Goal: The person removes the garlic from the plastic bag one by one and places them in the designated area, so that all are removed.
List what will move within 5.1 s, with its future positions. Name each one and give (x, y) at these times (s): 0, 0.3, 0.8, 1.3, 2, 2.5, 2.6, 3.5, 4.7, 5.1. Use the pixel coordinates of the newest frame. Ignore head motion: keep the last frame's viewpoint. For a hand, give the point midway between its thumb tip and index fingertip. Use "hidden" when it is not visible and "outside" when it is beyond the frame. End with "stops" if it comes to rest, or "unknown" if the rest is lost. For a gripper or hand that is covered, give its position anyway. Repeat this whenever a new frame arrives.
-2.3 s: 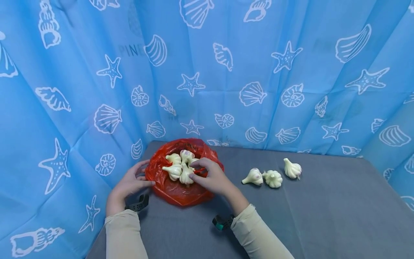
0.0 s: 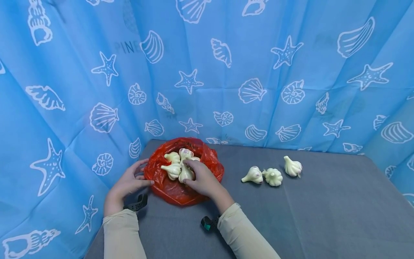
white garlic bulb: (186, 174) (186, 174) (186, 172) (203, 167) (250, 165) (287, 157) (292, 157) (316, 169) (312, 172) (312, 171)
right hand: (186, 171) (187, 173) (187, 170) (205, 165) (257, 161) (292, 155) (298, 154) (321, 165) (316, 168) (315, 167)

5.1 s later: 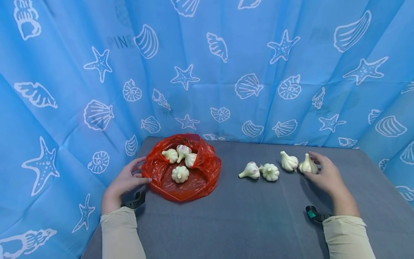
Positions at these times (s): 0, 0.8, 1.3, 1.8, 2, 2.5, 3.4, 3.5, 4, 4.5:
right hand: (311, 162) (313, 159) (314, 156) (288, 154) (274, 153) (233, 159) (183, 176) stops

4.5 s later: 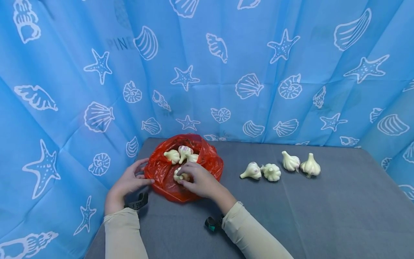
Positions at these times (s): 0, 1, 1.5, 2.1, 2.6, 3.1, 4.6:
white garlic bulb: (181, 176) (178, 178) (190, 168) (224, 174) (248, 181) (253, 184) (250, 189)
right hand: (182, 180) (183, 177) (196, 168) (233, 172) (253, 175) (256, 178) (247, 187)

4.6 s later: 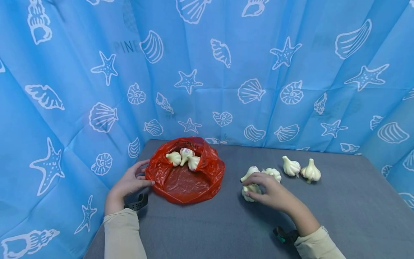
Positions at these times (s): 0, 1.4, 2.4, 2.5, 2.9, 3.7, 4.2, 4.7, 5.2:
right hand: (248, 190) (249, 193) (248, 193) (248, 193) (242, 193) (203, 179) (188, 169) (188, 161) (189, 158)

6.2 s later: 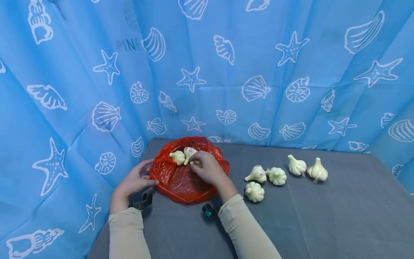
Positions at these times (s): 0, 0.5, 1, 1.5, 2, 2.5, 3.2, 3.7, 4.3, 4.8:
white garlic bulb: (195, 163) (191, 169) (186, 166) (201, 167) (219, 172) (248, 179) (275, 180) (281, 188) (280, 191) (275, 192)
right hand: (193, 164) (190, 163) (186, 160) (199, 160) (221, 166) (252, 173) (282, 174) (284, 179) (281, 183) (278, 184)

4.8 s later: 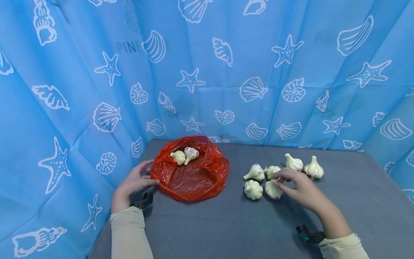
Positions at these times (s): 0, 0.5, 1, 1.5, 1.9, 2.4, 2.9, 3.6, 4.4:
right hand: (276, 182) (275, 183) (274, 184) (267, 184) (246, 181) (207, 182) (190, 163) (177, 152) (175, 155)

